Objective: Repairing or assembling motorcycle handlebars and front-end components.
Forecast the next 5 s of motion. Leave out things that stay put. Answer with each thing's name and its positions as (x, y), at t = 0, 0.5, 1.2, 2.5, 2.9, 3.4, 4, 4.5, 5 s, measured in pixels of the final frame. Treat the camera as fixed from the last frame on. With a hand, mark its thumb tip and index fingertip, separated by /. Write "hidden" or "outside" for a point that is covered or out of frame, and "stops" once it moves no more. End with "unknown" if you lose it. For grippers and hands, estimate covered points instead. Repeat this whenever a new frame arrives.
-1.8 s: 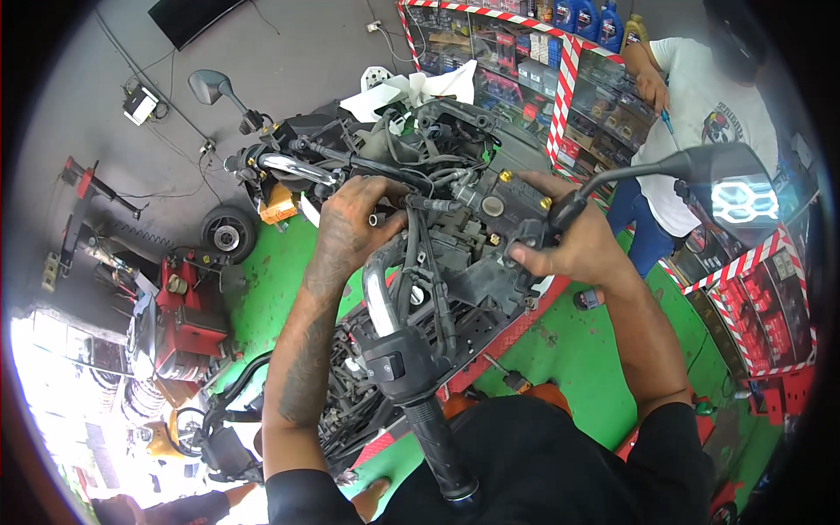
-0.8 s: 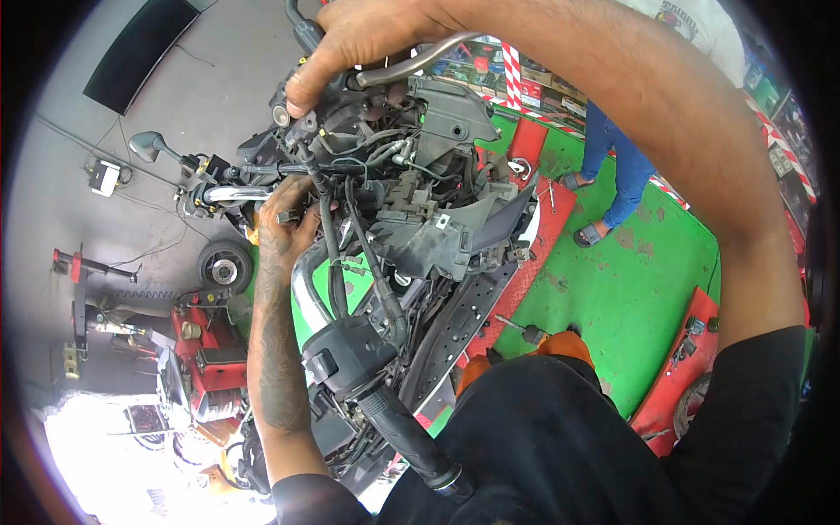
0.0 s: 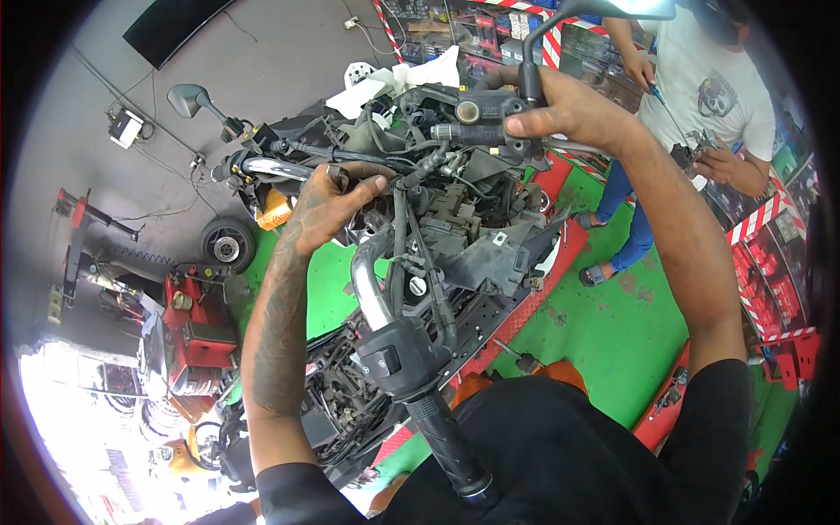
brake master cylinder with mirror and lever: (493, 118) (506, 175) (452, 280) (416, 95) (435, 98) (456, 101) (468, 94) (527, 162) (539, 200)
small metal socket wrench: (337, 176) (355, 165) (337, 166) hidden (344, 155) (338, 159) (358, 186) (363, 206) (398, 203)
left hand: (384, 185)/(389, 176) (389, 194)/(388, 184) (379, 193)/(378, 187) (398, 211)/(366, 185) (377, 202)/(365, 188) (377, 190)/(368, 185) (384, 197)/(379, 174) (393, 199)/(396, 174) (397, 197)/(406, 169)
right hand: (507, 131)/(485, 94) (521, 221)/(503, 145) (479, 317)/(461, 252) (430, 108)/(464, 84) (448, 113)/(472, 85) (472, 95)/(496, 83) (489, 87)/(523, 102) (556, 182)/(538, 137) (559, 234)/(547, 195)

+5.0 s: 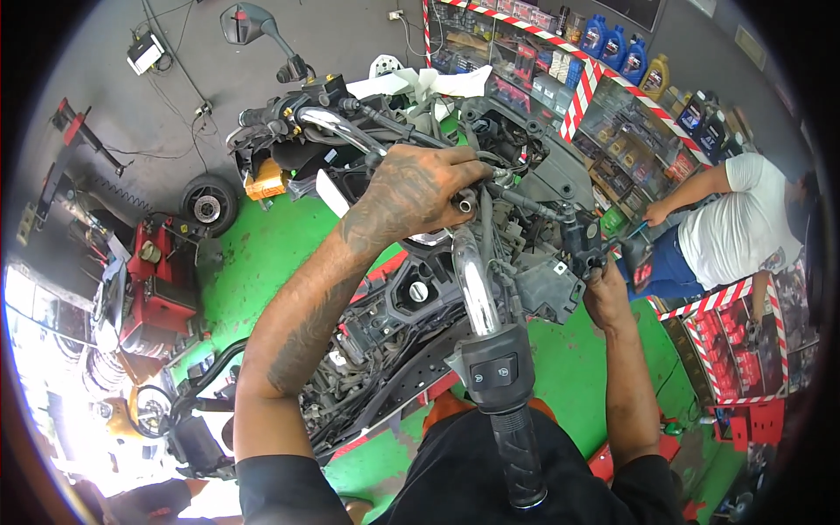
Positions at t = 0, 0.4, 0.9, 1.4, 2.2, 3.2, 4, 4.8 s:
brake master cylinder with mirror and lever: (580, 236) (579, 246) (587, 246) (580, 192) (551, 88) (549, 99) (564, 107) (592, 194)
small metal socket wrench: (465, 205) (472, 203) (475, 157) (440, 177) (458, 206) hidden (428, 205) (327, 281)
chrome motorcycle handlebar with black grips: (453, 230) (459, 229) (460, 219) (451, 225) (437, 232) (431, 224) (423, 224) (430, 214)
left hand: (464, 198)/(483, 173) (463, 194)/(486, 171) (487, 182)/(495, 173) (456, 196)/(471, 161) (452, 218)/(466, 184) (433, 208)/(459, 167) (436, 202)/(452, 177) (379, 246)/(370, 220)
right hand: (597, 271)/(582, 232) (588, 281)/(578, 241) (591, 262)/(597, 229) (580, 213)/(611, 168) (555, 89)/(559, 73) (563, 102)/(559, 104) (576, 110)/(562, 103) (591, 218)/(609, 175)

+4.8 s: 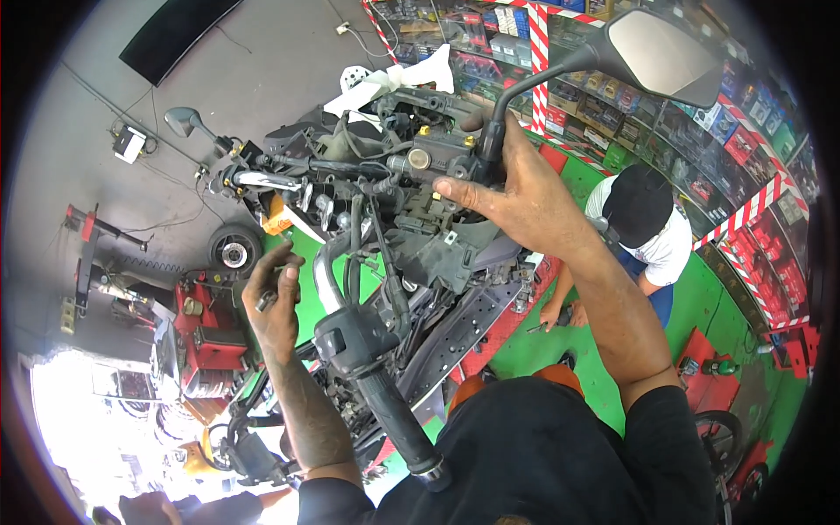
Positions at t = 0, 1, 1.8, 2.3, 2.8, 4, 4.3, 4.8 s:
brake master cylinder with mirror and lever: (444, 157) (441, 140) (459, 121) (455, 106) (440, 105) (452, 159) (475, 203) (482, 235)
left hand: (297, 264)/(290, 246) (393, 343)/(376, 313) (392, 363)/(376, 322) (376, 352)/(370, 330) (380, 352)/(369, 332) (404, 344)/(393, 312) (421, 339)/(396, 311) (411, 338)/(396, 305)
right hand: (442, 184)/(467, 129) (419, 167)/(444, 126) (451, 140)/(461, 118) (440, 121)/(445, 113) (424, 125)/(435, 101) (469, 176)/(487, 139) (490, 224)/(509, 189) (487, 261)/(507, 228)

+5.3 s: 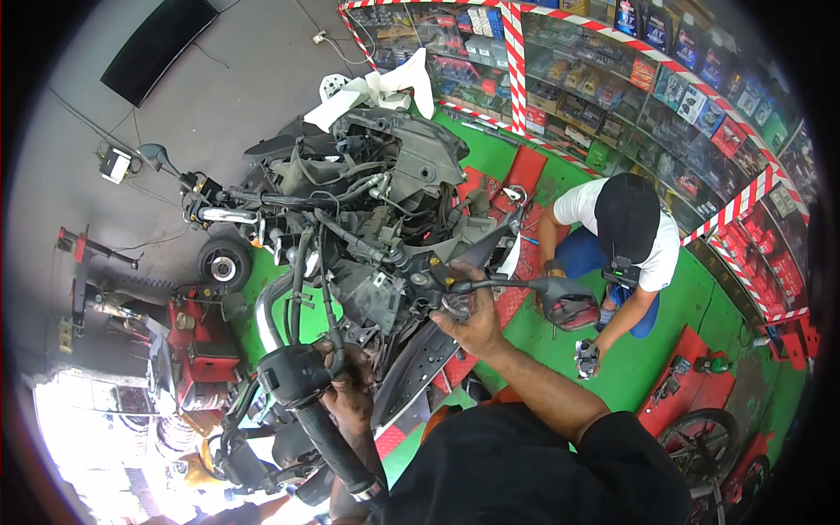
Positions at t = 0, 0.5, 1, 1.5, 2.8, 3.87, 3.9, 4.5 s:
small metal socket wrench: hidden hidden hidden (294, 342) (225, 218) (202, 225) (200, 225) hidden
chrome motorcycle handlebar with black grips: (280, 252) (273, 256) (275, 247) (275, 247) (326, 220) (340, 225) stops
left hand: (332, 378)/(329, 343) (320, 383)/(313, 343) (381, 375)/(368, 366) (287, 342)/(292, 336) (230, 222)/(224, 220) (205, 229)/(212, 225) (201, 227)/(205, 223) (204, 226)/(199, 214)
right hand: (432, 316)/(454, 268) (463, 296)/(449, 280) (467, 296)/(457, 285) (518, 394)/(487, 350) (212, 191)/(235, 183) (215, 185)/(234, 179) stops

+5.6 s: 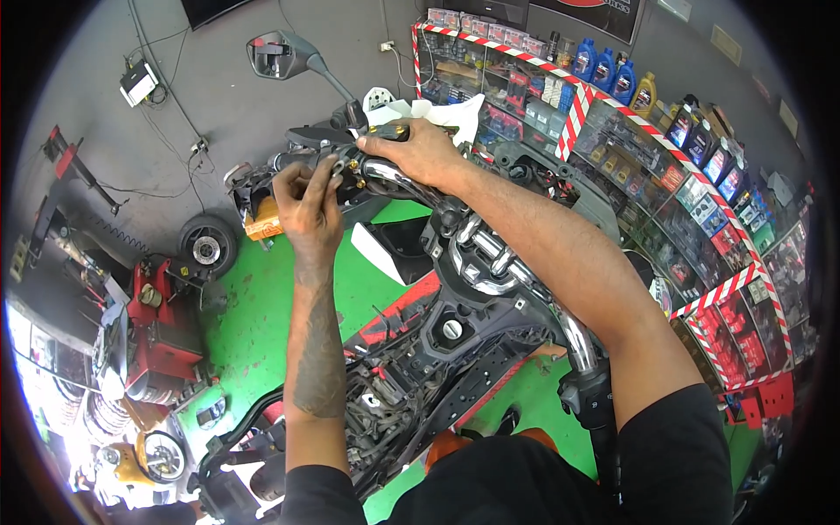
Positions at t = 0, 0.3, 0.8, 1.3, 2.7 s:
left hand: (337, 178)/(334, 158) (336, 184)/(334, 165) (350, 181)/(336, 163) (343, 178)/(335, 159) (317, 188)/(324, 165)

